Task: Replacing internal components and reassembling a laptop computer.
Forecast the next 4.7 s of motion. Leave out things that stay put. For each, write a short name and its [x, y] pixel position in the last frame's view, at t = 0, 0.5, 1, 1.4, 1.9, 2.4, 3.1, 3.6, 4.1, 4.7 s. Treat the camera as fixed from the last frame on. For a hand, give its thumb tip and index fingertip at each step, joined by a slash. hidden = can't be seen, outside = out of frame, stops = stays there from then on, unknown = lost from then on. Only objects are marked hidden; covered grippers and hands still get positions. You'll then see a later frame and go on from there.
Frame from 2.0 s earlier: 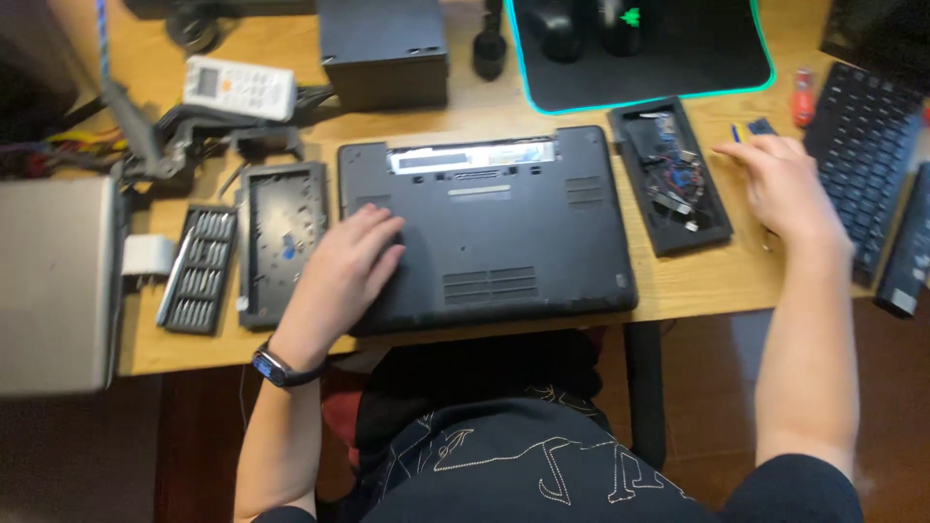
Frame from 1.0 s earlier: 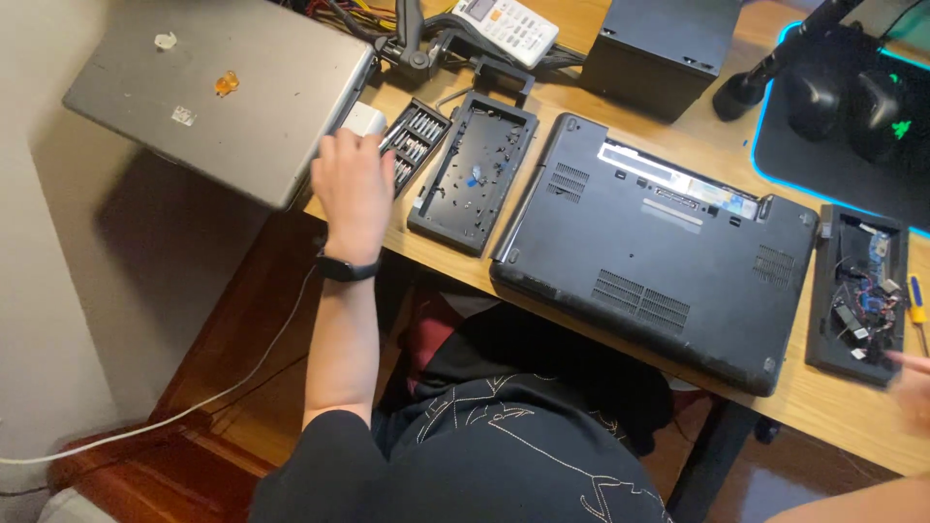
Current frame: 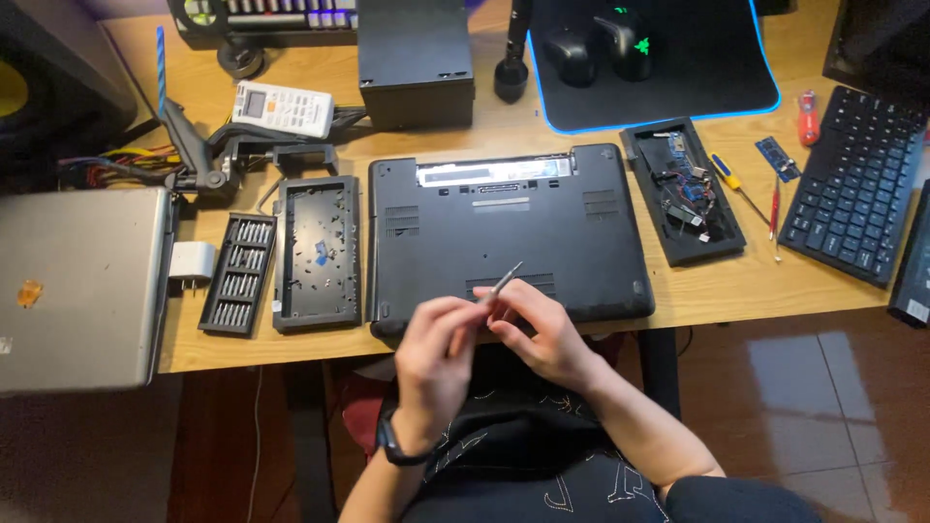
silver precision screwdriver: [497, 288] [513, 330] [536, 329] [521, 333] [521, 337] [536, 339] [585, 311] stops
left hand: [472, 322]/[471, 304] [487, 335]/[489, 318] [497, 334]/[494, 323] [495, 337]/[486, 304] [493, 336]/[501, 324] [504, 342]/[508, 328] [319, 216]/[317, 212] [325, 188]/[323, 191] [353, 206]/[350, 202] [318, 201]/[309, 202]
right hand: [492, 330]/[478, 296] [528, 340]/[520, 318] [541, 340]/[544, 325] [543, 331]/[532, 328] [540, 345]/[532, 335] [548, 346]/[545, 340] [600, 311]/[594, 316] stops

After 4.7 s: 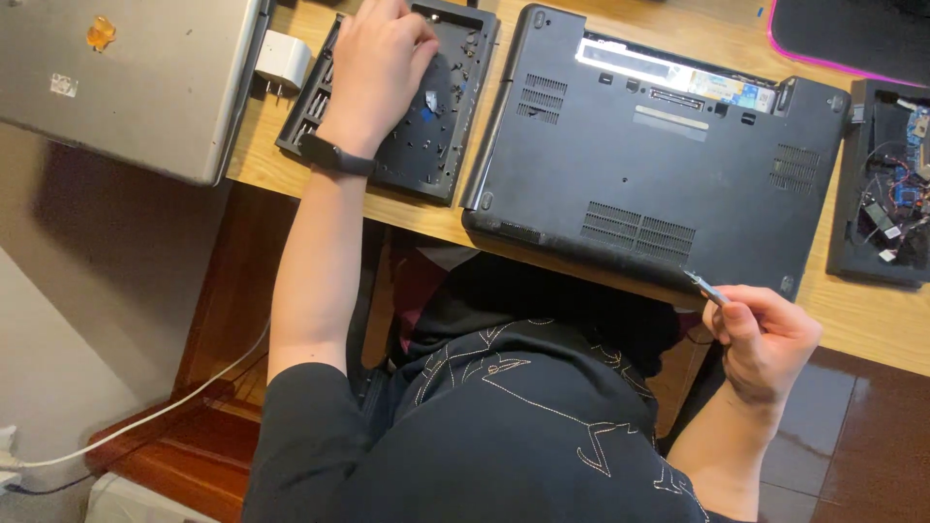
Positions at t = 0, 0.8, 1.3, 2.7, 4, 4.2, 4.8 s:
silver precision screwdriver: [713, 293] [696, 298] [700, 299] [755, 302] [776, 256] stops
left hand: [436, 44]/[425, 41] [457, 42]/[449, 37] [497, 42]/[498, 67] [612, 251]/[609, 251] [445, 122]/[437, 120] [405, 98]/[401, 93] [384, 99]/[383, 90]
right hand: [732, 302]/[716, 299] [718, 308]/[706, 300] [718, 308]/[706, 298] [751, 330]/[750, 298] [779, 297]/[771, 287] stops

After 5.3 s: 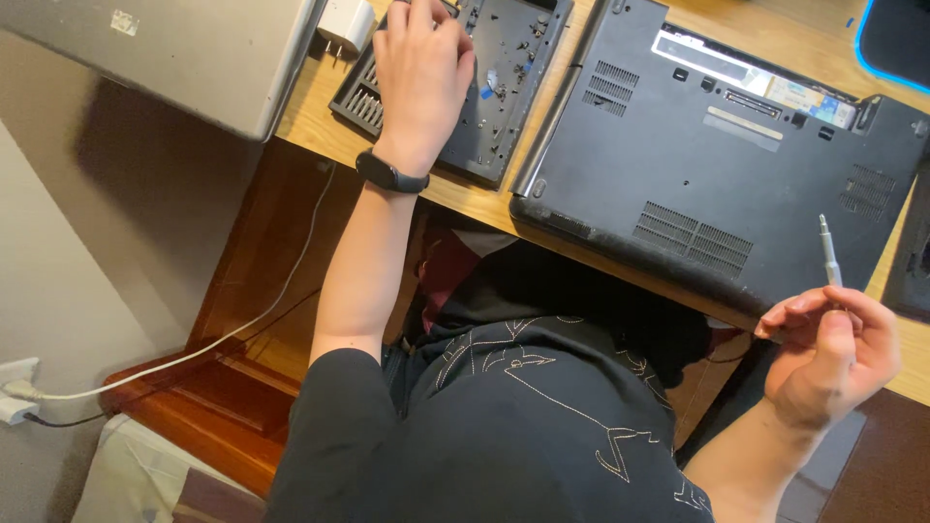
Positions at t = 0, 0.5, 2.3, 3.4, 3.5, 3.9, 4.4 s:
silver precision screwdriver: [834, 273] [835, 271] [831, 273] [814, 284] [815, 285] [751, 318] [748, 331]
left hand: [469, 52]/[463, 50] [403, 7]/[399, 1] unknown
right hand: [834, 318]/[824, 307] [834, 317]/[824, 305] [830, 318]/[821, 304] [816, 314]/[808, 292] [812, 315]/[809, 293] [754, 325]/[742, 303] [743, 339]/[740, 320]

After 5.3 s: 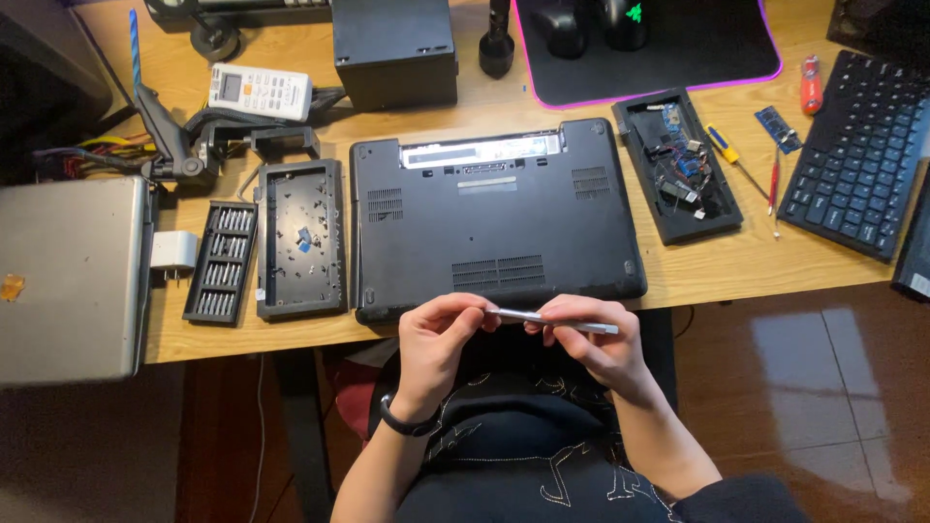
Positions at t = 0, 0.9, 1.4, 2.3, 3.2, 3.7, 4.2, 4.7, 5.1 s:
silver precision screwdriver: [555, 320] [565, 318] [575, 314] [616, 289] [609, 279] [600, 281] [600, 286] [600, 289] [595, 302]
left hand: [477, 311]/[485, 306] [493, 310]/[501, 302] [510, 319]/[506, 306] [364, 277]/[353, 269] [290, 202]/[287, 192] [317, 222]/[312, 214] [328, 232]/[324, 228] [330, 229]/[322, 232] [457, 282]/[455, 270]
right hand: [557, 329]/[545, 319] [572, 325]/[562, 308] [585, 319]/[573, 309] [626, 294]/[616, 288] [616, 281]/[609, 279] [607, 283]/[599, 282] [608, 287]/[597, 280] [607, 293]/[597, 283] [602, 304]/[591, 294]

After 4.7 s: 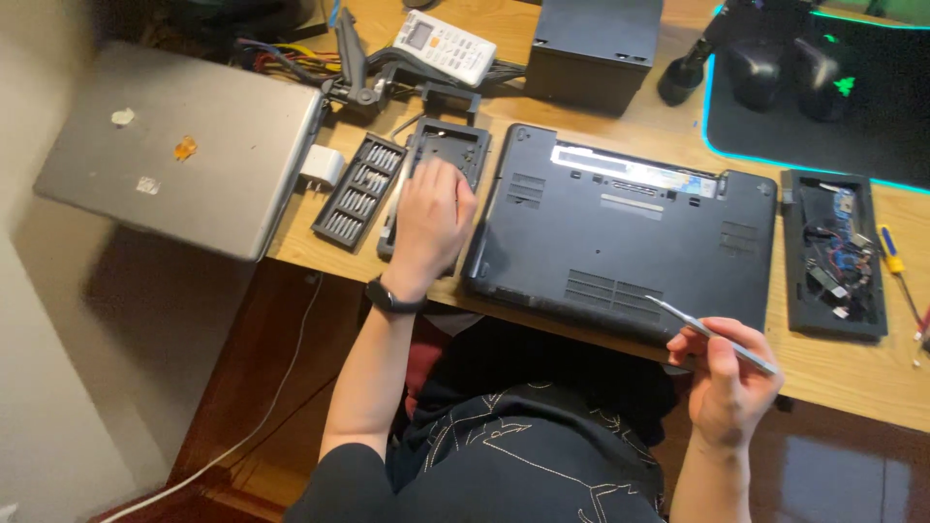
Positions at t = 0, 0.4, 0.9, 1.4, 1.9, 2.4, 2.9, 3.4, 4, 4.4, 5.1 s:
silver precision screwdriver: [712, 334] [704, 345] [717, 349] [712, 335] [697, 323] [681, 317] [679, 320] [677, 321] stops
left hand: [467, 189]/[460, 189] [576, 277]/[577, 265] [562, 246]/[591, 258] [430, 203]/[421, 195] [391, 203]/[386, 197] [394, 180]/[398, 169] [390, 233]/[400, 227] [415, 195]/[413, 184] [415, 154]/[415, 155] [421, 172]/[421, 163] [442, 188]/[463, 189]
right hand: [719, 341]/[709, 327] [713, 349]/[701, 336] [726, 357]/[718, 341] [718, 339]/[710, 336] [700, 329]/[695, 325] [683, 323]/[680, 318] [682, 325]/[680, 322] [679, 328]/[675, 323] stops

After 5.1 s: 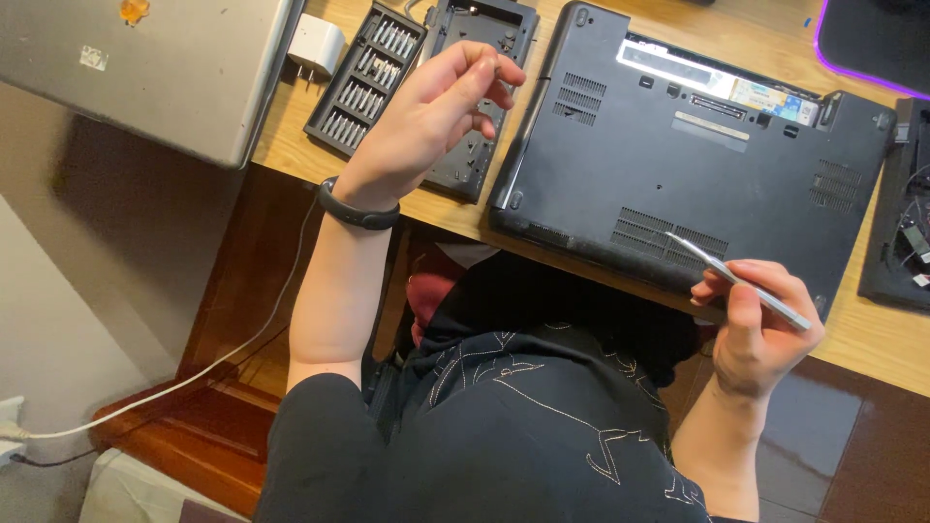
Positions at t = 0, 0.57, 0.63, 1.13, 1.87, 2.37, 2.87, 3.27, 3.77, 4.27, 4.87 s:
left hand: [486, 75]/[512, 80] [444, 53]/[456, 42] [441, 51]/[457, 35] [450, 97]/[454, 12] [435, 71]/[424, 2] unknown

